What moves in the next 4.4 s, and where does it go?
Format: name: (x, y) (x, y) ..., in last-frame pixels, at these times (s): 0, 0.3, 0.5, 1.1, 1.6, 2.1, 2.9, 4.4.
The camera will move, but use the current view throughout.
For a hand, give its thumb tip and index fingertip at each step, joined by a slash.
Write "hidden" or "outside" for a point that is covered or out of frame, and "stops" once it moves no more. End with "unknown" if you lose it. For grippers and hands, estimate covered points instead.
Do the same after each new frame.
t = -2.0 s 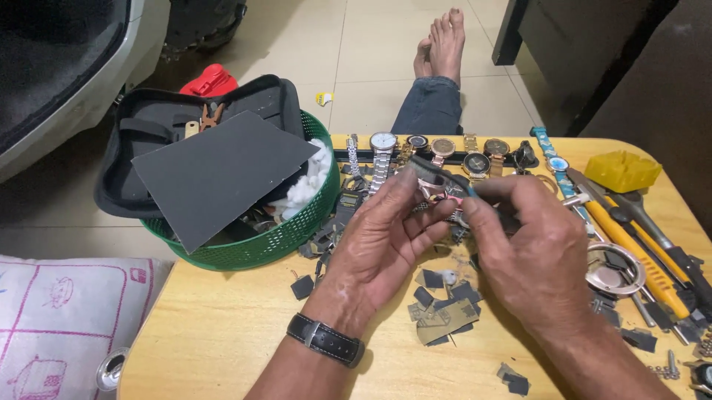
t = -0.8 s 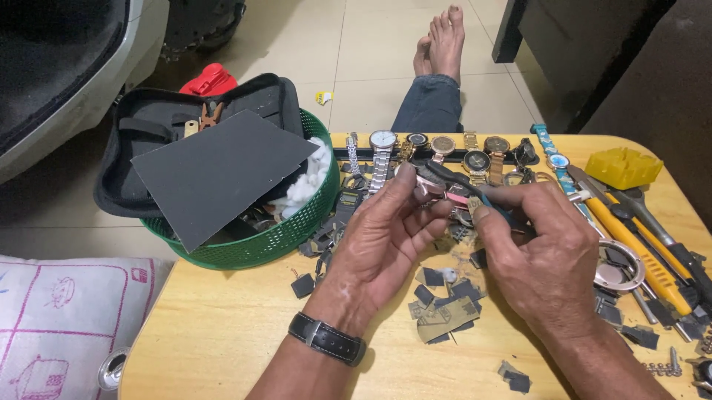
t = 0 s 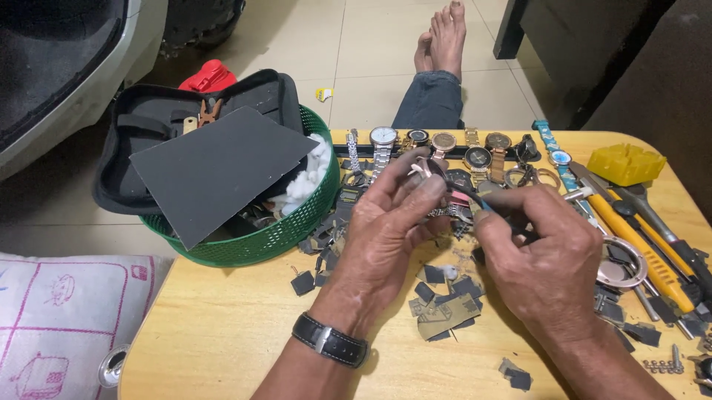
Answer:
rose-gold watch case ring: (427, 174) (439, 193) (447, 196) (437, 197) (407, 175) (442, 201) (425, 208) (389, 197)
blue and black toothbrush: (489, 209) (487, 204) (498, 199) (493, 208) (490, 206) (497, 204) (493, 207) (470, 230)
left hand: (431, 189)/(423, 145) (417, 182)/(428, 168) (428, 188)/(449, 179) (421, 182)/(430, 177) (378, 165)/(399, 170) (424, 194)/(441, 172) (422, 194)/(436, 167) (358, 162)/(411, 163)
right hand: (492, 215)/(490, 206) (480, 207)/(483, 198) (490, 201)/(497, 194) (482, 212)/(484, 200) (485, 210)/(486, 206) (488, 208)/(493, 199) (482, 206)/(482, 212) (465, 233)/(462, 237)

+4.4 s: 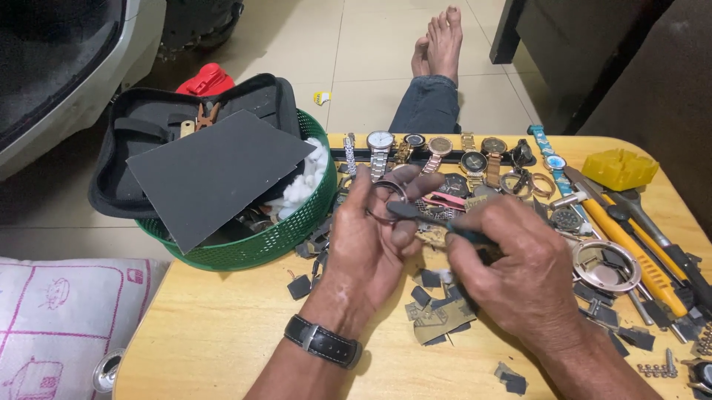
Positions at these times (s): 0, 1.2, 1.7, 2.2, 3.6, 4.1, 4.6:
rose-gold watch case ring: (386, 201) (402, 190) (422, 210) (411, 202) (404, 195) (415, 196) (413, 198)
blue and black toothbrush: (467, 233) (461, 227) (479, 215) (480, 213) (471, 220) (489, 208) (462, 236)
left hand: (355, 166)/(408, 167) (386, 179)/(411, 162) (412, 189)/(427, 193) (394, 182)/(408, 184) (386, 185)/(405, 163) (398, 181)/(425, 164) (355, 165)/(413, 160)
right hand: (462, 236)/(460, 240) (455, 231)/(457, 232) (468, 218)/(473, 211) (469, 216)/(476, 213) (472, 223)/(472, 231) (481, 215)/(485, 209) (453, 236)/(454, 241)

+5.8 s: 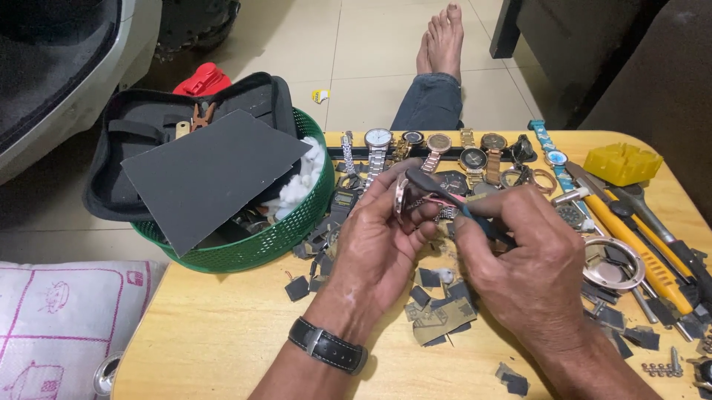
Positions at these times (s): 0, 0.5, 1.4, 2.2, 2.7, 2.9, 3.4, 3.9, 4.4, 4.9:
rose-gold watch case ring: (404, 197) (401, 197) (385, 198) (393, 202) (397, 204) (399, 212) (420, 197) (401, 192) (412, 198) (407, 191)
blue and black toothbrush: (474, 217) (471, 220) (468, 223) (469, 225) (473, 211) (466, 226) (482, 212) (455, 238) (533, 205) (577, 226)
left hand: (399, 183)/(409, 155) (393, 191)/(425, 164) (354, 164)/(408, 161) (390, 176)/(397, 166) (394, 186)/(403, 197) (401, 186)/(412, 181) (394, 175)/(433, 163) (386, 172)/(408, 148) (393, 172)/(423, 161) (388, 175)/(403, 153)
right hand: (469, 221)/(473, 222) (467, 222)/(468, 222) (464, 224)/(468, 229) (453, 223)/(447, 222) (463, 212)/(459, 211) (448, 226)/(447, 222) (465, 208)/(467, 204) (432, 237)/(435, 233) (506, 181)/(515, 185) (536, 203)/(526, 187)

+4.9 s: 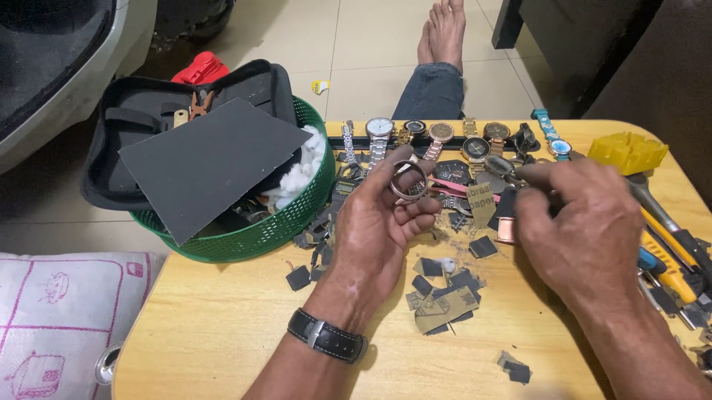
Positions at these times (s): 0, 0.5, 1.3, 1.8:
rose-gold watch case ring: (408, 181) (409, 185) (412, 185) (444, 193)
small dark sandpaper piece: (508, 202) (510, 199) (483, 197) (462, 195)
left hand: (388, 165)/(404, 142) (390, 167)/(415, 152) (390, 169)/(415, 157) (429, 179)/(448, 183)
right hand: (539, 193)/(529, 177) (510, 211)/(520, 197) (487, 244)/(490, 244) (468, 206)/(463, 177)

